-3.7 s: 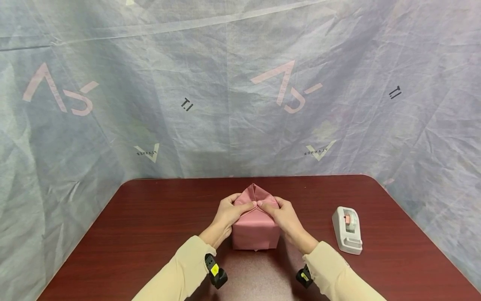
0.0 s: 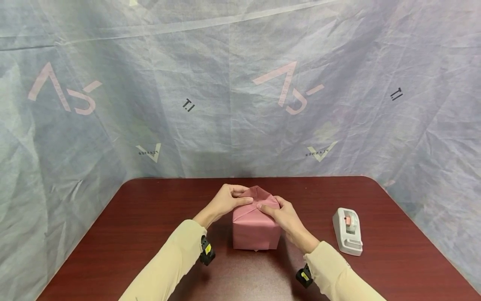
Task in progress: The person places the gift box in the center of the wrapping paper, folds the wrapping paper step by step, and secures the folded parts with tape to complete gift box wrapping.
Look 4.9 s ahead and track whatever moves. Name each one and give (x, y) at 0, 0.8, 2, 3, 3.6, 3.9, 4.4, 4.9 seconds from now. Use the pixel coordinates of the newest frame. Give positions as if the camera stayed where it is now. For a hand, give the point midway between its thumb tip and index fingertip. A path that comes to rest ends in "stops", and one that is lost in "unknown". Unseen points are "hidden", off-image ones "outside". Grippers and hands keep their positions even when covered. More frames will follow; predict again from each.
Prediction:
left hand: (254, 197) (254, 202) (253, 203) (245, 202) (244, 207) (248, 212) (249, 217) (250, 222)
right hand: (261, 205) (261, 204) (268, 203) (269, 210) (269, 212) (269, 212) (269, 216) (269, 219)

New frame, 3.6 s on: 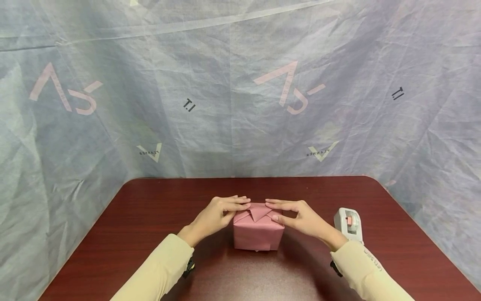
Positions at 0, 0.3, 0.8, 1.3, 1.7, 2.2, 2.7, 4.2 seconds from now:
left hand: (245, 208) (249, 212) (250, 217) (251, 222) stops
right hand: (271, 212) (270, 212) (270, 216) (270, 219) (271, 220) (274, 219) (305, 207) (360, 241)

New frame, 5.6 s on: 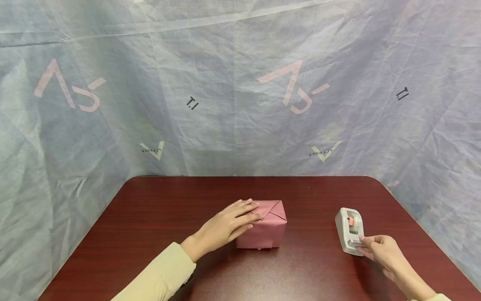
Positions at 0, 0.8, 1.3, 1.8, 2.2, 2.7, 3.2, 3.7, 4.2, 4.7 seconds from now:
piece of clear tape: (359, 238) (359, 246) (359, 248) (359, 250) (355, 249) (306, 225) (267, 216) (262, 216) stops
right hand: (362, 242) (362, 248) (358, 254) (359, 257) (356, 255) (308, 230) (272, 218) (266, 219) (271, 221) (271, 219)

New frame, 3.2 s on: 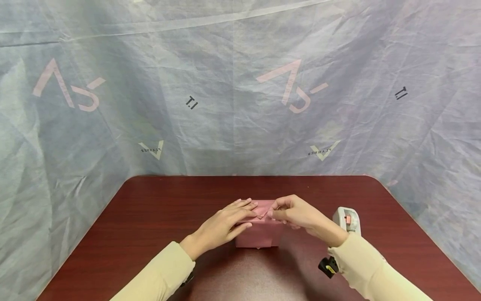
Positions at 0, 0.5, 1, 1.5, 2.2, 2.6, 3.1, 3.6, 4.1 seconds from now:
right hand: (270, 217) (264, 217) (270, 220) (269, 218) (268, 223) (270, 228) (274, 208) (272, 205) unknown

